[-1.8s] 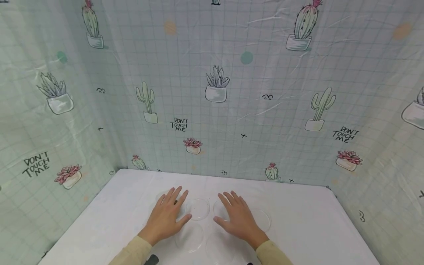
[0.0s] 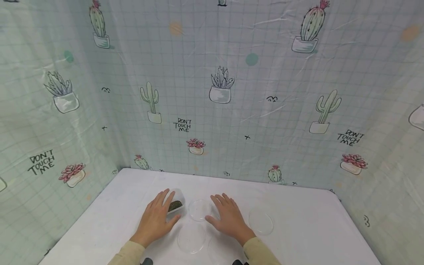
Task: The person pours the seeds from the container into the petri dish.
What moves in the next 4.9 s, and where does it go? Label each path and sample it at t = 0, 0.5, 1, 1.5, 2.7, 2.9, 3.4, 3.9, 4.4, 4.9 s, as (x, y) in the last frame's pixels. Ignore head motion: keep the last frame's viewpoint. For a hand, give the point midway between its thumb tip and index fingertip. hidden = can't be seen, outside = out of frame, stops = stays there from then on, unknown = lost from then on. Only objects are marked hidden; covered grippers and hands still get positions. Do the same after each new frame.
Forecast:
clear plastic seed container: (174, 202) (174, 202) (174, 202) (174, 202) (175, 199) (177, 198) (181, 196) (184, 196) (186, 196) (188, 197)
left hand: (175, 204) (174, 203) (172, 203) (171, 204) (170, 201) (171, 200) (174, 198) (178, 196) (180, 195) (182, 195)

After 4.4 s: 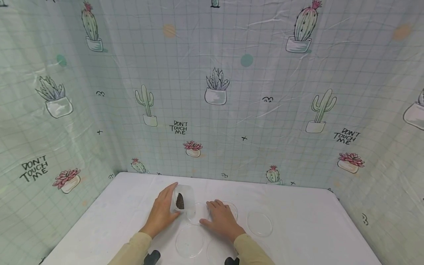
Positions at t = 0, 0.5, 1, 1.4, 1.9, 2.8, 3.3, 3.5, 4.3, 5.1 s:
clear plastic seed container: (183, 199) (185, 200) (187, 201) (188, 201) (190, 201) (193, 201) stops
left hand: (177, 199) (179, 198) (181, 198) (182, 198) (184, 199) (189, 197) (191, 197) (192, 198) (194, 201) unknown

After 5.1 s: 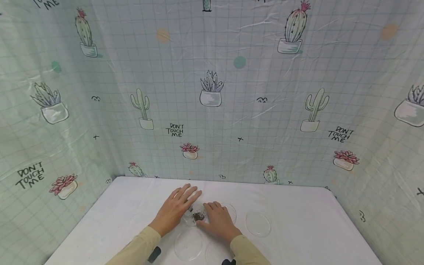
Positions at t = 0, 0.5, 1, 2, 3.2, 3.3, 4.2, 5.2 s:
clear plastic seed container: (193, 203) (192, 203) (192, 202) (188, 199) (178, 198) (177, 198) (168, 202) (166, 206)

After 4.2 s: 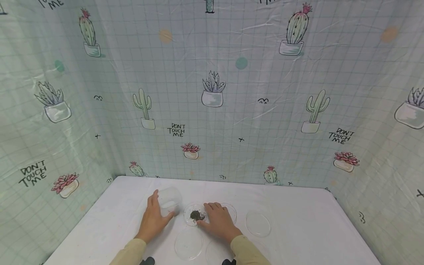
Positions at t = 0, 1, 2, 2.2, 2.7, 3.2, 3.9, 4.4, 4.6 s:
left hand: (163, 202) (167, 204) (174, 212) (176, 215) (180, 222) (184, 235) (190, 244) (189, 242) (188, 241)

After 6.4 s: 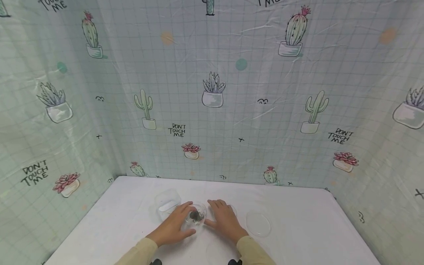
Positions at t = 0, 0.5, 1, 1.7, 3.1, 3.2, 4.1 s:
left hand: (194, 221) (196, 219) (198, 218) (199, 215) (195, 208) (193, 207) (177, 200)
right hand: (204, 212) (207, 211) (212, 211) (217, 211) (226, 215) stops

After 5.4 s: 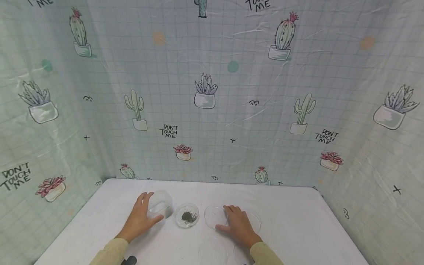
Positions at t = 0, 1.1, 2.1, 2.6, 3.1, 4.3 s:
clear plastic seed container: (160, 205) (162, 200) (171, 199) (174, 199) (178, 200) (188, 202)
left hand: (156, 205) (158, 201) (167, 200) (169, 200) (173, 201) (182, 202)

